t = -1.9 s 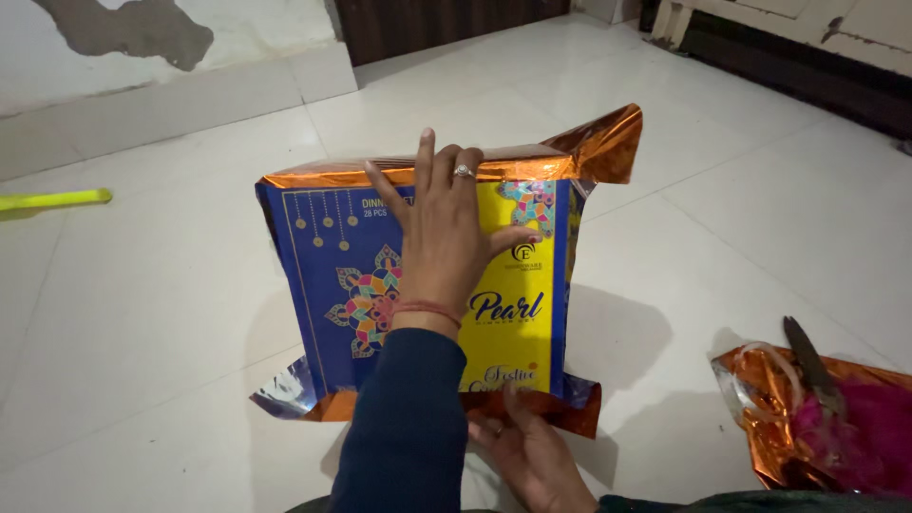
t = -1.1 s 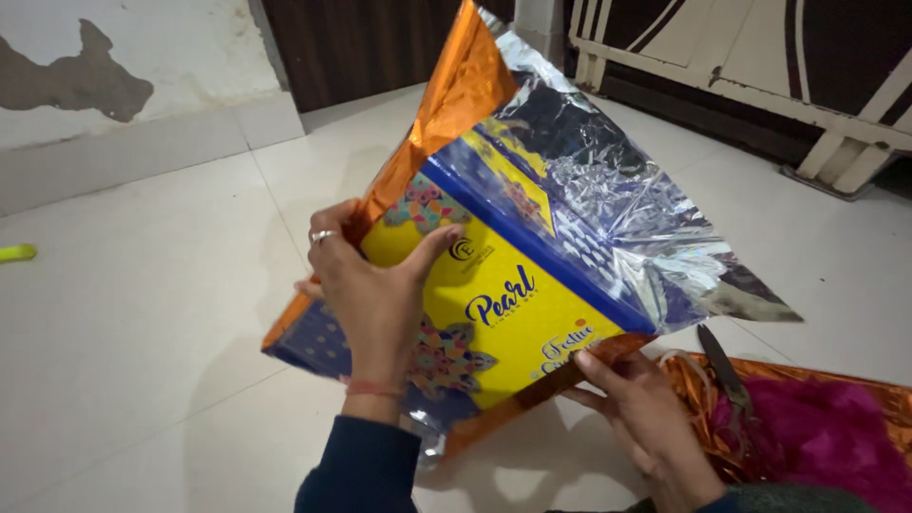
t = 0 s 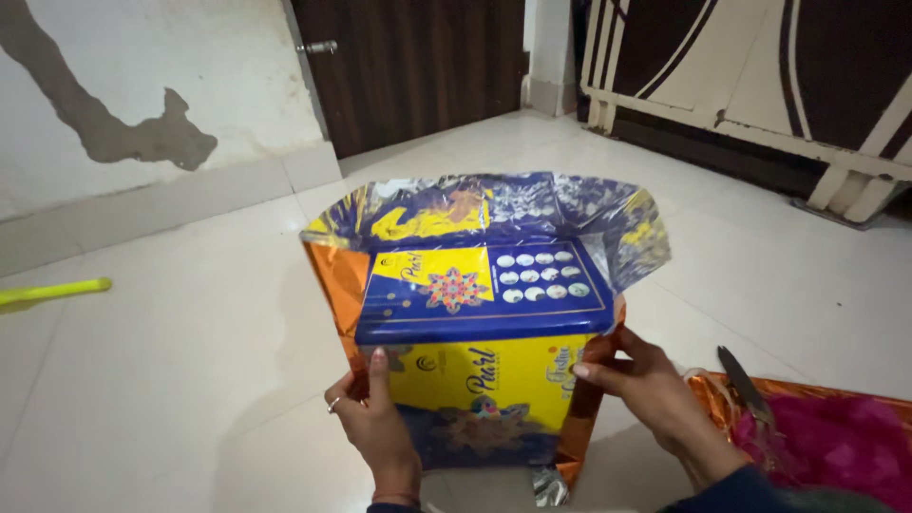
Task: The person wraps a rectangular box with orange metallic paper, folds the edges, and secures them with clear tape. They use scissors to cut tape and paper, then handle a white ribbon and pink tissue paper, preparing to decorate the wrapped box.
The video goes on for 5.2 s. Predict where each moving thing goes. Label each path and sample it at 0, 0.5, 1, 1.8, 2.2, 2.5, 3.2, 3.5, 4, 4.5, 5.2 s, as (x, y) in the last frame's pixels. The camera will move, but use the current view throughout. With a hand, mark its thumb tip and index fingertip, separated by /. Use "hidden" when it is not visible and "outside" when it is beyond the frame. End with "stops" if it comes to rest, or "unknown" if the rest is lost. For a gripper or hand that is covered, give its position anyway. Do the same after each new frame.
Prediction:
blue and yellow box partly wrapped in orange foil: (479, 349) (464, 344) (469, 336) (479, 315) (472, 320) (474, 324) (481, 335) (474, 334) (464, 323) (477, 317) (477, 317)
left hand: (376, 359)/(362, 368) (386, 370)/(357, 365) (545, 298)/(541, 300) (521, 221)/(512, 199) (546, 251)/(539, 231) (545, 260)/(544, 247) (544, 293)/(541, 260) (547, 279)/(554, 251) (590, 226)/(578, 196) (759, 357)/(761, 341) (682, 408)/(681, 390)
right hand: (578, 368)/(587, 356) (571, 377)/(590, 330) (600, 327)/(635, 269) (602, 273)/(584, 243) (559, 287)/(556, 251) (558, 275)/(551, 244) (590, 303)/(602, 257) (555, 325)/(558, 270) (572, 268)/(555, 228) (742, 363)/(737, 361) (700, 394)/(704, 394)

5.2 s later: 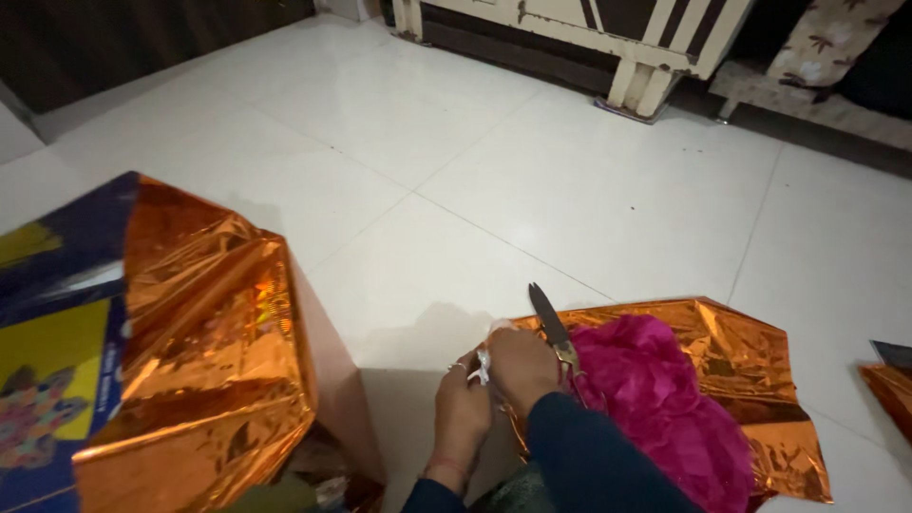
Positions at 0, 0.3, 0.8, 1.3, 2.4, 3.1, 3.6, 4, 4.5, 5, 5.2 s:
roll of clear tape: (499, 342) (482, 300) (450, 325) (334, 367) (245, 357) (18, 324) outside outside outside (54, 337) (56, 315)
left hand: (474, 380)/(477, 354) (459, 352)/(444, 315) (430, 386)/(416, 320) (256, 432)/(225, 416) (174, 456)/(154, 442) (46, 434)/(14, 422) outside outside/(20, 420) outside outside outside
right hand: (495, 355)/(501, 351) (492, 338)/(495, 332) (482, 379)/(485, 346) (383, 401)/(406, 363) (295, 382)/(324, 355) (81, 406)/(92, 365) (102, 344)/(164, 348) (66, 362)/(141, 338) outside/(5, 399) (237, 230)/(261, 269) (238, 241)/(245, 272)

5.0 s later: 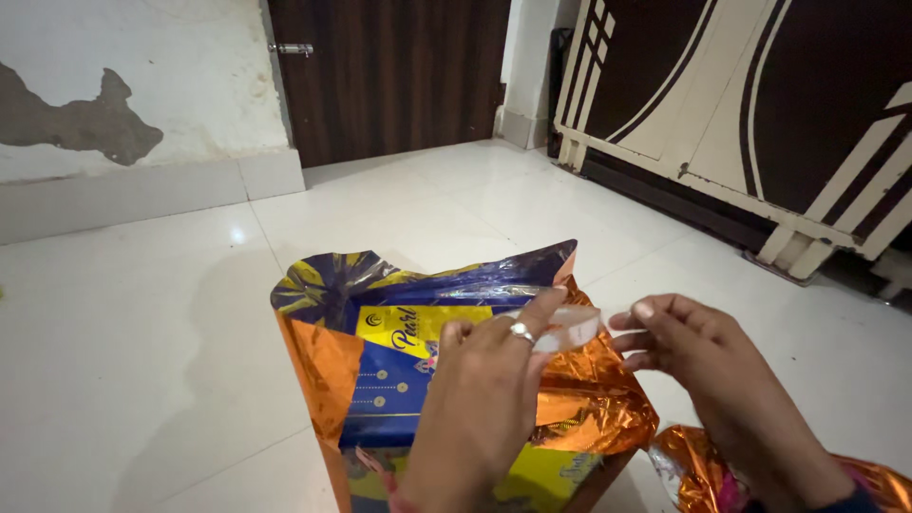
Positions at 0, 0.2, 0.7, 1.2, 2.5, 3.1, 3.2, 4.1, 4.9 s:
roll of clear tape: (553, 331) (522, 319) (497, 321) (534, 323) (509, 324) (517, 312) (516, 311) (486, 333) (486, 345)
left hand: (542, 356)/(554, 287) (510, 352)/(539, 299) (598, 387)/(609, 360) (581, 380)/(572, 346) (526, 353)/(519, 345) (512, 353)/(488, 288) (532, 362)/(506, 324) (502, 384)/(504, 377) (515, 369)/(492, 356)
right hand: (645, 301)/(624, 326) (609, 306)/(585, 325) (558, 281)/(545, 297) (621, 273)/(591, 298) (557, 350)/(544, 351) (552, 341)/(542, 354) (553, 343)/(539, 354) (547, 357)/(555, 353) (546, 369)/(559, 361)

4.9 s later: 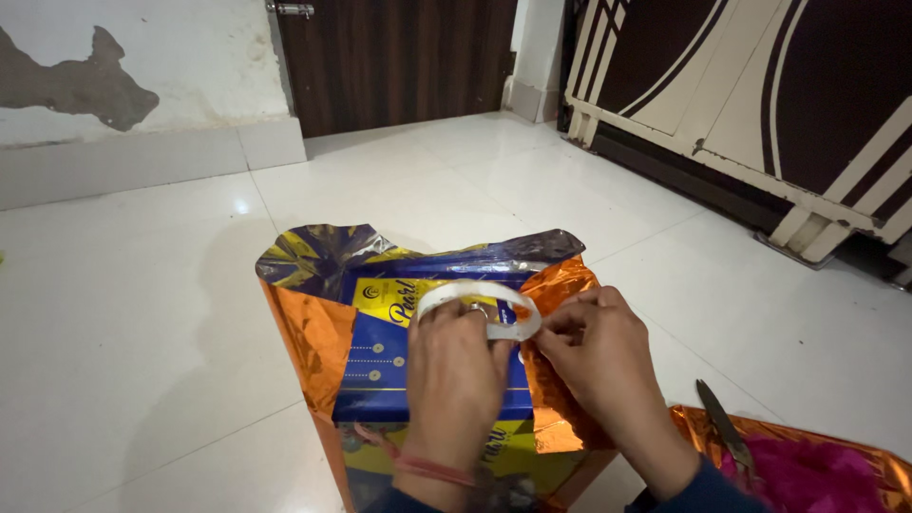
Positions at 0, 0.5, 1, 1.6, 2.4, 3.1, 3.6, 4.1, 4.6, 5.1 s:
roll of clear tape: (479, 311) (477, 313) (481, 307) (479, 299) (420, 313) hidden hidden (432, 316) (432, 316) (440, 308)
large metal scissors with brass handles: (732, 442) (732, 442) (732, 442) (732, 442) (732, 442) (742, 444) (732, 449) (731, 376) (757, 346) (630, 416)
left hand: (508, 335)/(485, 322) (496, 334)/(488, 332) (516, 342)/(518, 296) (526, 293)/(482, 233) (628, 343)/(598, 325) (746, 445)/(738, 444) (743, 464)/(713, 456) (745, 379)/(728, 364) (800, 360)/(759, 338) (526, 349)/(498, 321)
right hand: (541, 337)/(554, 329) (539, 336)/(550, 317) (546, 383)/(530, 346) (538, 381)/(531, 362) (719, 370)/(680, 327) (769, 453)/(752, 440) (762, 457)/(751, 444) (748, 443)/(751, 424) (734, 428)/(749, 415) (658, 433)/outside

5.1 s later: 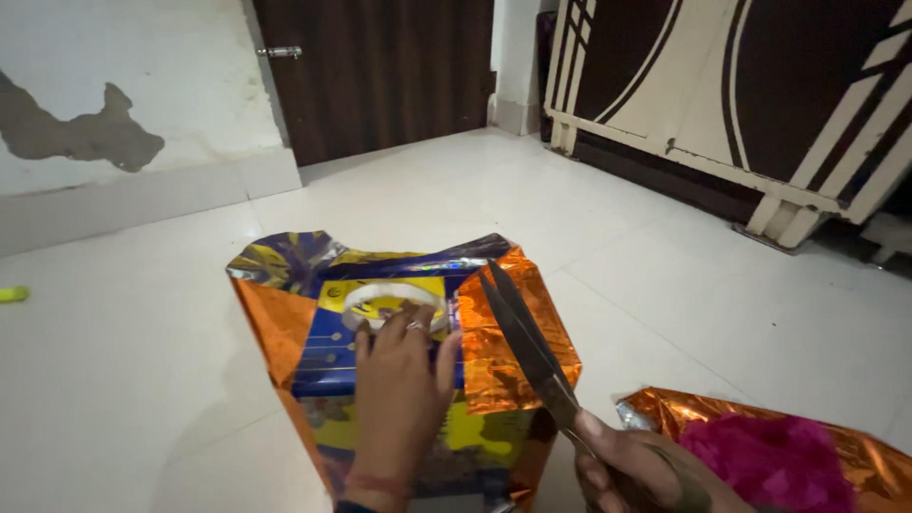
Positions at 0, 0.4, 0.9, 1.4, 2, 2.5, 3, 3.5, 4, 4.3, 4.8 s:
roll of clear tape: (395, 308) (403, 306) (405, 307) (406, 304) (412, 283) (410, 285) (405, 283) (364, 278) (407, 289) (421, 293) (446, 304)
large metal scissors with brass handles: (556, 392) (528, 432) (521, 430) (506, 421) (498, 426) (493, 422) (502, 419) (550, 338) (557, 339) (555, 338) (499, 337)
left hand: (452, 334)/(430, 312) (429, 316)/(423, 303) (441, 326)/(421, 300) (457, 324)/(416, 293) (437, 313)/(420, 284) (428, 316)/(412, 280) (425, 313)/(406, 285) (377, 299)/(346, 272) (401, 302)/(377, 271) (416, 310)/(398, 271) (426, 319)/(431, 291)
right hand: (580, 405)/(604, 481) (591, 431)/(584, 510) (569, 411)/(568, 497) (528, 399)/(535, 481) (527, 404)/(532, 491) (517, 415)/(537, 485) (544, 403)/(520, 471) (569, 402)/(616, 395) (608, 397)/(602, 357) (615, 381)/(611, 349) (476, 353)/(459, 321)

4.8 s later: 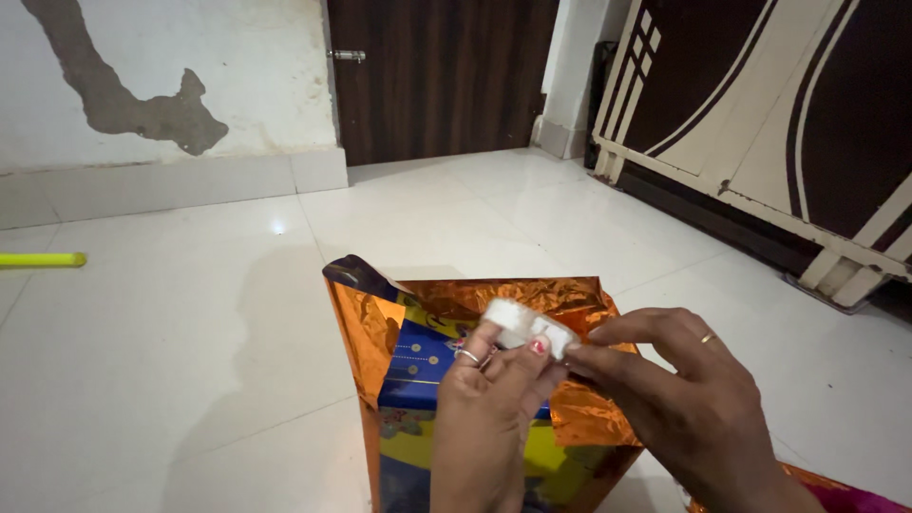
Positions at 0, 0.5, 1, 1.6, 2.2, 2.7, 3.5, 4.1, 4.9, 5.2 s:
roll of clear tape: (530, 329) (520, 321) (521, 321) (574, 333) (546, 311) (494, 295) (507, 247) (450, 227) (437, 269) (538, 264)
left hand: (536, 345)/(532, 316) (549, 368)/(513, 299) (524, 352)/(516, 313) (360, 327)/(361, 301) (455, 354)/(429, 313) (443, 345)/(423, 316) (443, 365)/(436, 341) (441, 362)/(436, 352) (455, 379)/(450, 356) (455, 381)/(451, 369)
right hand: (583, 385)/(572, 351) (583, 351)/(583, 347) (605, 315)/(589, 344) (637, 278)/(623, 296) (550, 290)/(554, 294) (501, 279)/(495, 293) (524, 223)/(501, 237) (473, 209)/(459, 215) (486, 234)/(471, 249) (561, 230)/(569, 231)

